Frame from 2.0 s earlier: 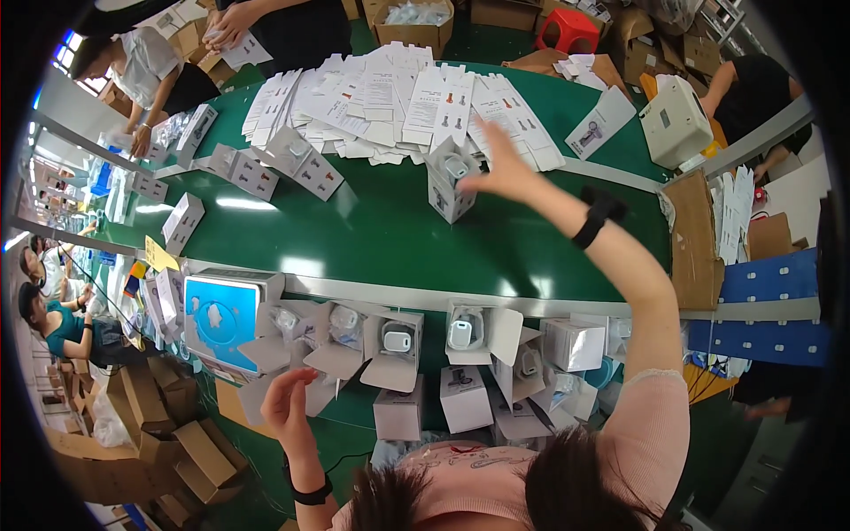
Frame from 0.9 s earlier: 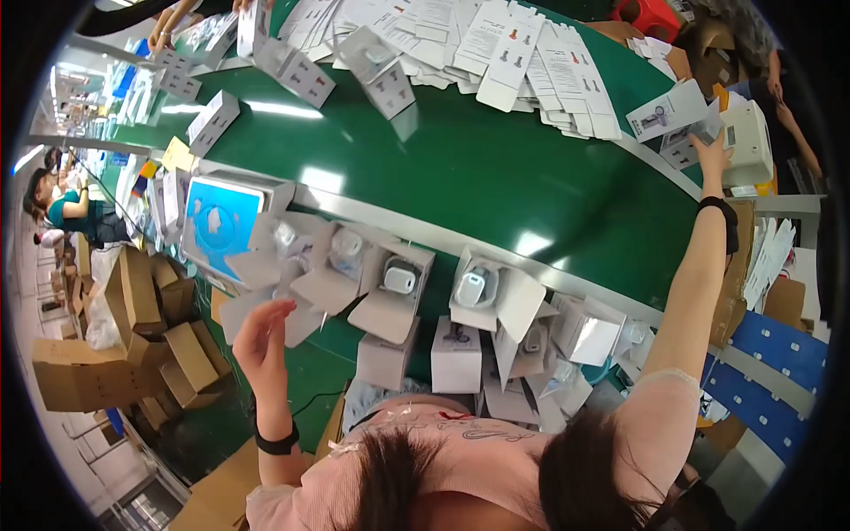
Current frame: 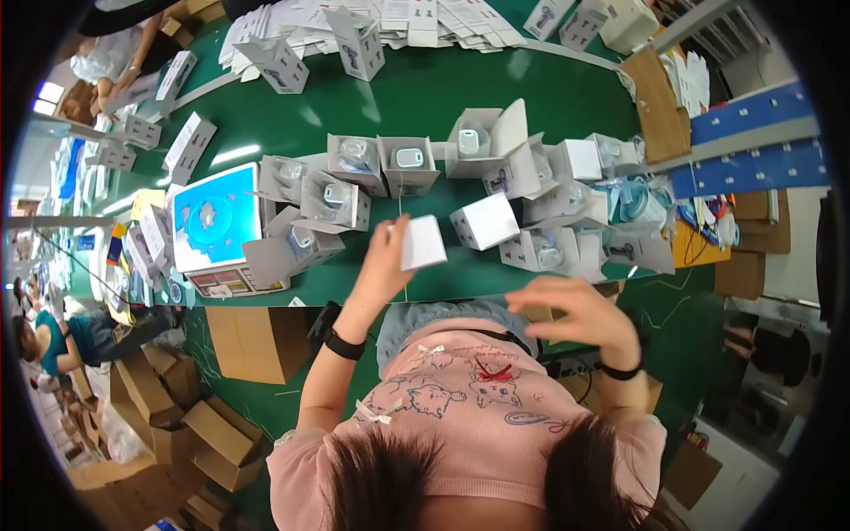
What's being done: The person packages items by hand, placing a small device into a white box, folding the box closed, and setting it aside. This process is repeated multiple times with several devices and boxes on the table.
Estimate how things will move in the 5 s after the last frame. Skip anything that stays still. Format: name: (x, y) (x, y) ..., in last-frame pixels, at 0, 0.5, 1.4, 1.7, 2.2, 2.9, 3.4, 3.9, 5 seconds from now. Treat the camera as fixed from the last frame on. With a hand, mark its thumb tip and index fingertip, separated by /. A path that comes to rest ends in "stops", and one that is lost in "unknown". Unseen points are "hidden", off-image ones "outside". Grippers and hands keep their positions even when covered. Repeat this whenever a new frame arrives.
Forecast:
white printed product box: (421, 243) (380, 246) stops
white printed product box: (538, 250) (538, 250) (514, 247) (510, 265) (509, 264) (511, 266) (512, 262) (511, 261) (504, 253)
left hand: (411, 270)/(404, 215) (466, 252)/(469, 197) (515, 278)/(499, 226) (499, 289)/(500, 245) (501, 281)/(502, 248) (500, 296)/(518, 269) (503, 286)/(520, 266) stops
right hand: (531, 333)/(513, 300) (566, 300)/(572, 277) (507, 295)/(528, 261) (516, 292)/(539, 257) (513, 286)/(519, 267) (516, 291)/(531, 261) (519, 292)/(526, 269) (520, 291)/(520, 281) (540, 309)/(550, 293)

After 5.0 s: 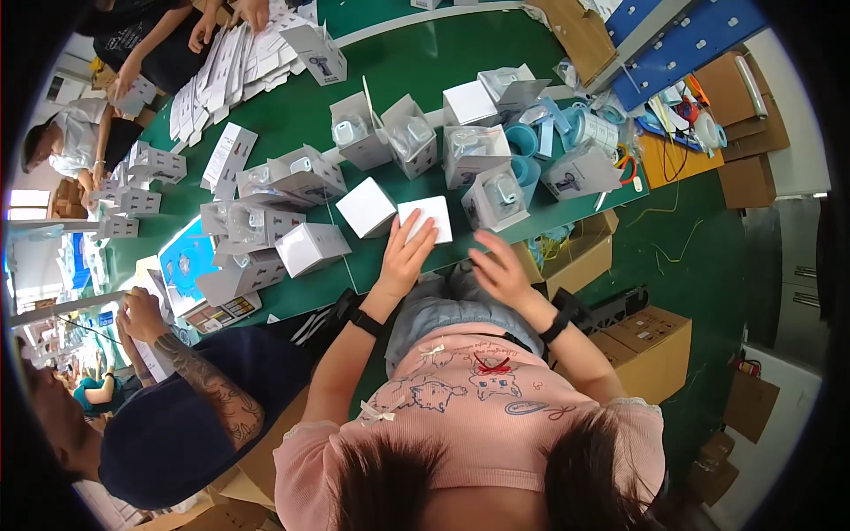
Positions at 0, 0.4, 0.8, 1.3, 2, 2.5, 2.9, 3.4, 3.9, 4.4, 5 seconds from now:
white printed product box: (425, 220) (417, 196) stops
white printed product box: (497, 199) (494, 199) (504, 215) (498, 212) (502, 221) (498, 213) (500, 218) (498, 218) (489, 219) (397, 253) (393, 258)
left hand: (430, 247)/(436, 232) (450, 229)/(439, 211) (489, 241)/(469, 204) (502, 237)/(486, 211) (507, 252)/(505, 223) (501, 238)/(506, 213) (504, 242)/(508, 218) (503, 245)/(497, 238) (485, 248)/(492, 232) (410, 273)/(412, 258) (461, 255)/(445, 239)
right hand: (477, 268)/(475, 248) (515, 226)/(519, 194) (524, 222)/(527, 191) (514, 237)/(510, 220) (520, 233)/(515, 194) (519, 232)/(510, 217) (524, 234)/(523, 225) (523, 235)/(519, 228) (496, 243)/(498, 200) (493, 215)/(494, 184) (495, 175)/(493, 153)

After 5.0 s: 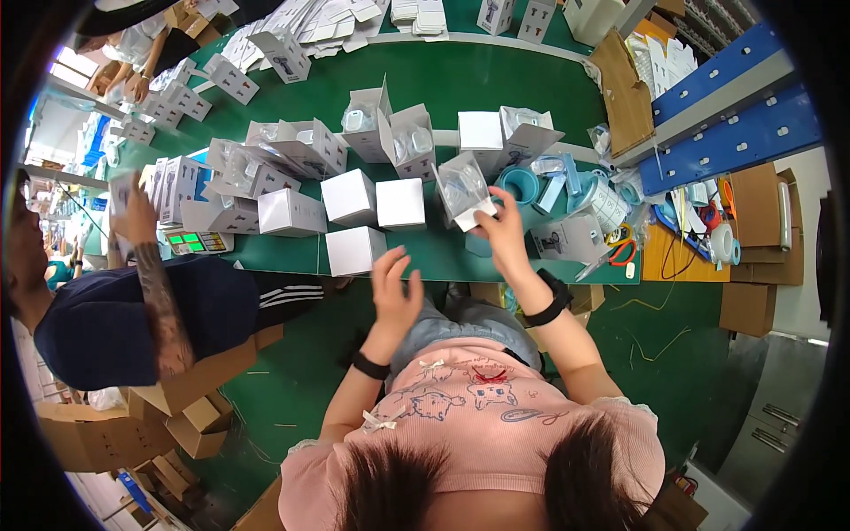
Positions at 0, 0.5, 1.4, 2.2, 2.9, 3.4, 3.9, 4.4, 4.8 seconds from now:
white printed product box: (465, 190) (467, 239) (468, 208) (474, 222) (472, 221) (472, 223) (471, 216) (470, 218) (465, 221)
left hand: (418, 272)/(405, 251) (447, 260)/(438, 229) (460, 247)/(465, 220) (465, 241)/(456, 205) (458, 235)/(459, 221) (465, 251)/(474, 220) (470, 243)/(477, 219) (466, 248)/(471, 234) (444, 253)/(446, 238)
right hand: (480, 210)/(487, 188) (499, 247)/(501, 228) (475, 243)/(467, 218) (485, 247)/(481, 220) (486, 246)/(479, 223) (496, 242)/(489, 216) (490, 241)/(484, 226) (489, 245)/(483, 233) (468, 249)/(481, 206)

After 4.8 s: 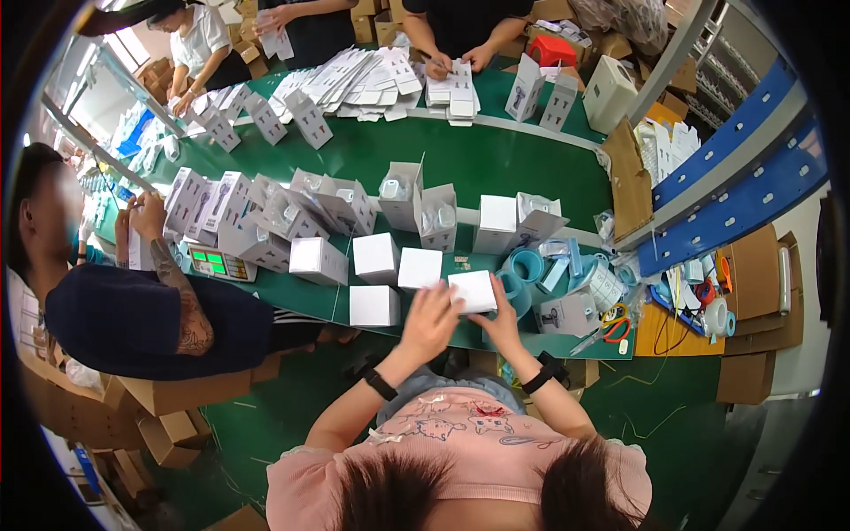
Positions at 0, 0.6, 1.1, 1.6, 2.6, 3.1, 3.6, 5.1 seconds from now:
white printed product box: (375, 305) (375, 305) (375, 305) (375, 305) (375, 305) (375, 305) (365, 299) (346, 290)
white printed product box: (473, 292) (476, 293) (481, 293) (481, 292) (479, 289) (475, 284) (432, 276) (411, 272)
white printed product box: (438, 218) (438, 218) (438, 218) (438, 218) (438, 218) (438, 218) (438, 218) (471, 283)
left hand: (451, 319)/(454, 305) (456, 299)/(455, 265) (470, 299)/(463, 264) (466, 318)/(478, 294) (468, 317)/(473, 306) (406, 324)/(367, 310) (382, 313)/(365, 294) (467, 316)/(444, 281)
right hand: (471, 318)/(488, 281) (475, 317)/(496, 281) (479, 317)/(482, 294) (497, 317)/(494, 294) (493, 316)/(487, 306) (475, 308)/(483, 277) (432, 300)/(441, 270) (501, 291)/(505, 280)

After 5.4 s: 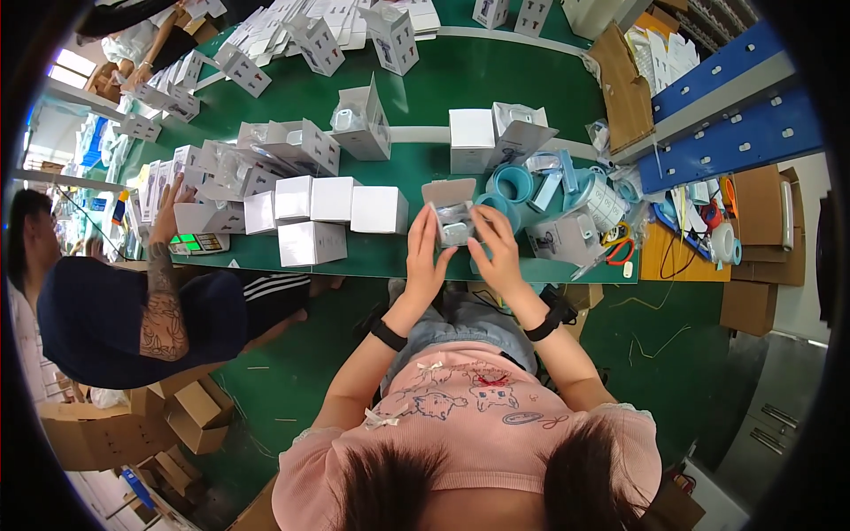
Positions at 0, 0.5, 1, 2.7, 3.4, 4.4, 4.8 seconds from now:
white printed product box: (379, 210) (379, 210) (379, 210) (382, 208) (383, 212) (399, 223) (399, 223)
white printed product box: (453, 220) (451, 224) (457, 229) (452, 222) (393, 156) stops
white printed product box: (563, 239) (563, 239) (563, 239) (563, 239) (563, 239) (572, 223) (568, 222)
left hand: (454, 248)/(437, 214) (449, 242)/(440, 215) (453, 257)/(456, 223) (413, 233)/(410, 202) (402, 244)/(409, 218) (548, 252)/(544, 193) (552, 241)/(562, 204)
right hand: (471, 239)/(473, 215) (456, 246)/(466, 213) (470, 259)/(472, 220) (464, 246)/(462, 221) (410, 175)/(406, 143) (595, 257)/(604, 238) (569, 248)/(578, 231)

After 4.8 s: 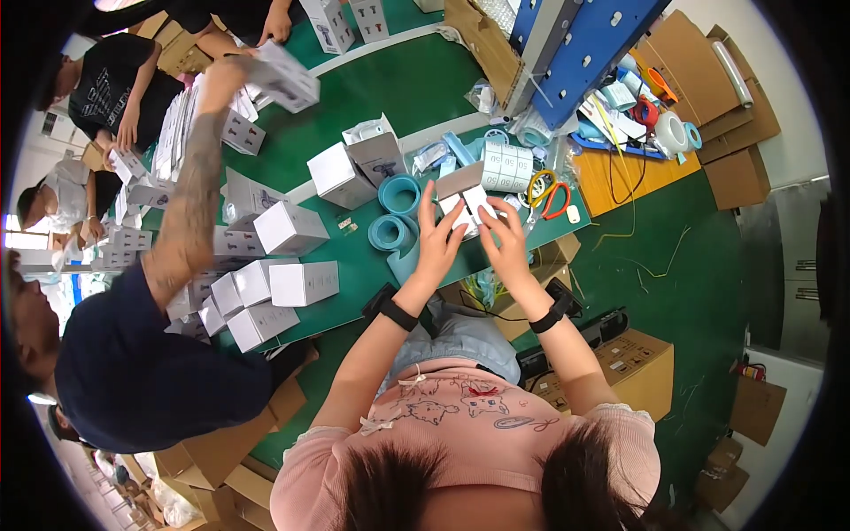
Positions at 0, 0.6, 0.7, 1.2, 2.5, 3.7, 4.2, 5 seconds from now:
white printed product box: (465, 206) (479, 219) (482, 220) (477, 215) (359, 214) (337, 224) stops
white printed product box: (376, 150) (376, 150) (376, 150) (376, 150) (376, 150) (492, 192) (467, 215) (465, 221)
left hand: (464, 229)/(447, 192) (472, 251)/(480, 219) (473, 253)/(481, 220) (472, 243)/(483, 217) (306, 284)/(284, 268) (447, 243)/(404, 173) (477, 255)/(444, 214) (461, 256)/(451, 208)
right hand: (479, 229)/(480, 209) (493, 244)/(496, 215) (490, 249)/(486, 221) (491, 240)/(488, 225) (373, 246)/(359, 189) (524, 167)/(536, 153) (491, 235)/(503, 202) (490, 238)/(481, 220)

